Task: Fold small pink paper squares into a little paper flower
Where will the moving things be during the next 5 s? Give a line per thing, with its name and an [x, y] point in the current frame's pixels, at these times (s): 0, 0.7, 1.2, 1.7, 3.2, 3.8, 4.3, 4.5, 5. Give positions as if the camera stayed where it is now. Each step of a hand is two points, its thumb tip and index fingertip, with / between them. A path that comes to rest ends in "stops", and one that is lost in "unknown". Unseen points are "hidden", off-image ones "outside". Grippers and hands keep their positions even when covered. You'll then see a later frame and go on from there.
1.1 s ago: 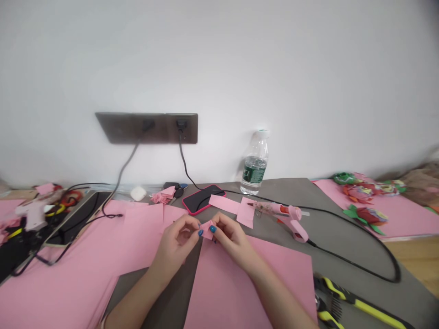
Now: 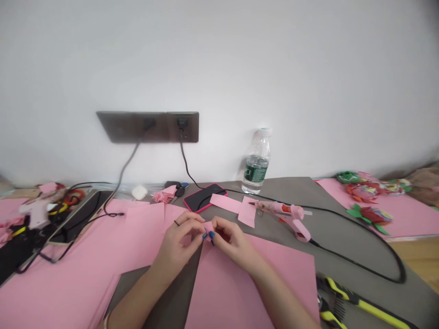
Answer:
left hand: [202, 231]/[205, 235] [204, 228]/[202, 234] [203, 226]/[199, 222] [202, 227]/[205, 228] [209, 231]/[210, 231] [207, 231]/[205, 223] [207, 226]/[204, 219] [210, 228]/[206, 222] [210, 228]/[207, 237]
right hand: [207, 230]/[215, 240] [208, 230]/[213, 238] [206, 230]/[212, 237] [208, 225]/[214, 236] [208, 225]/[212, 237] [207, 228]/[211, 238] [207, 228]/[212, 240] [210, 226]/[215, 238] [214, 221]/[212, 230]

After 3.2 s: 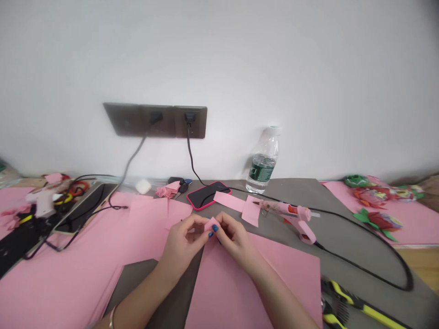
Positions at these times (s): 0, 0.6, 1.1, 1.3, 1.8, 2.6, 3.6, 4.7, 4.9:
left hand: [213, 228]/[213, 228] [211, 228]/[208, 219] [212, 222]/[208, 216] [214, 225]/[210, 218] [214, 225]/[210, 234] [213, 231]/[209, 228] [207, 228]/[207, 232] [206, 228]/[213, 229] [208, 225]/[209, 219]

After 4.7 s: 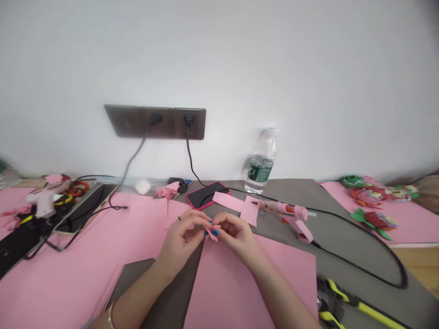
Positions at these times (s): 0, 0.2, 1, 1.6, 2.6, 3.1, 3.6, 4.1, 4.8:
small folded pink paper: [212, 231] [212, 230] [211, 228] [202, 225] stops
left hand: [205, 228]/[212, 228] [207, 225]/[208, 219] [211, 225]/[211, 231] [204, 217]/[208, 221] [207, 222]/[210, 217] [208, 221]/[210, 219] [207, 218]/[205, 214] [209, 221]/[209, 222] [212, 233]/[211, 220]

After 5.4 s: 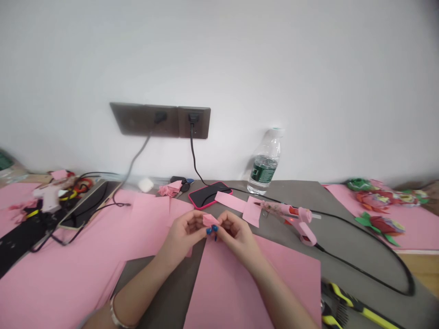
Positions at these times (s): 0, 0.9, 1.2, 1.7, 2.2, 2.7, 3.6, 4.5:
left hand: [213, 228]/[212, 219] [212, 224]/[208, 228] [213, 224]/[215, 224] [212, 225]/[216, 224] [210, 222]/[214, 223] [212, 223]/[216, 220] [211, 226]/[215, 222] [208, 222]/[209, 225]
right hand: [213, 223]/[218, 229] [217, 222]/[213, 222] [217, 222]/[210, 216] [215, 223]/[214, 225] [217, 224]/[208, 229] [215, 223]/[215, 227] [216, 226]/[210, 231] [212, 230]/[207, 236]

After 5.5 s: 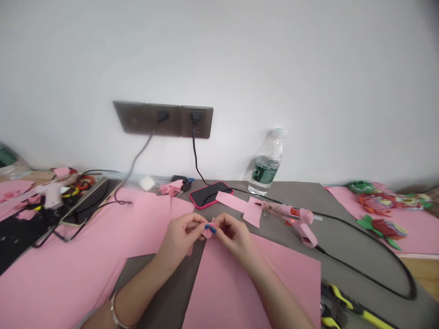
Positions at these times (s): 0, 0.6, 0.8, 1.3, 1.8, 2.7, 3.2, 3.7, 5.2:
left hand: [210, 223]/[209, 228] [213, 226]/[204, 228] [211, 228]/[206, 228] [209, 232]/[206, 232] [213, 227]/[209, 229] [214, 225]/[210, 231] [213, 227]/[210, 234] [214, 231]/[201, 240] [209, 225]/[205, 231]
right hand: [211, 223]/[216, 231] [215, 223]/[214, 227] [216, 224]/[214, 228] [214, 229]/[215, 233] [213, 234]/[214, 238] [217, 220]/[218, 223] [215, 222]/[216, 227] [212, 226]/[216, 232] [214, 225]/[216, 226]

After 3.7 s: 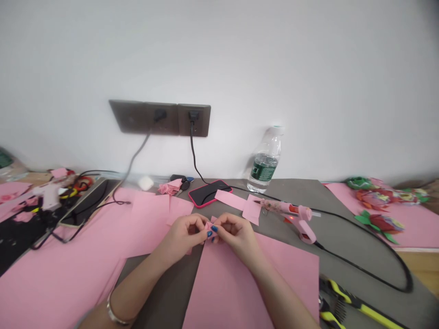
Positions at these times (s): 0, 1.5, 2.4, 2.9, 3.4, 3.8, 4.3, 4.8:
small folded pink paper: [211, 229] [210, 224] [209, 222] [209, 220] [210, 223] [212, 225] [210, 224] [208, 224]
left hand: [213, 229]/[201, 239] [208, 223]/[205, 229] [206, 223]/[203, 228] [206, 222]/[203, 227] [205, 222]/[207, 213] [210, 224]/[210, 216] [213, 224]/[215, 227] [210, 221]/[212, 225]
right hand: [211, 225]/[215, 231] [213, 223]/[215, 225] [214, 222]/[209, 222] [215, 222]/[212, 226] [213, 222]/[214, 225] [213, 220]/[217, 226] [216, 220]/[216, 222] [215, 222]/[213, 225]

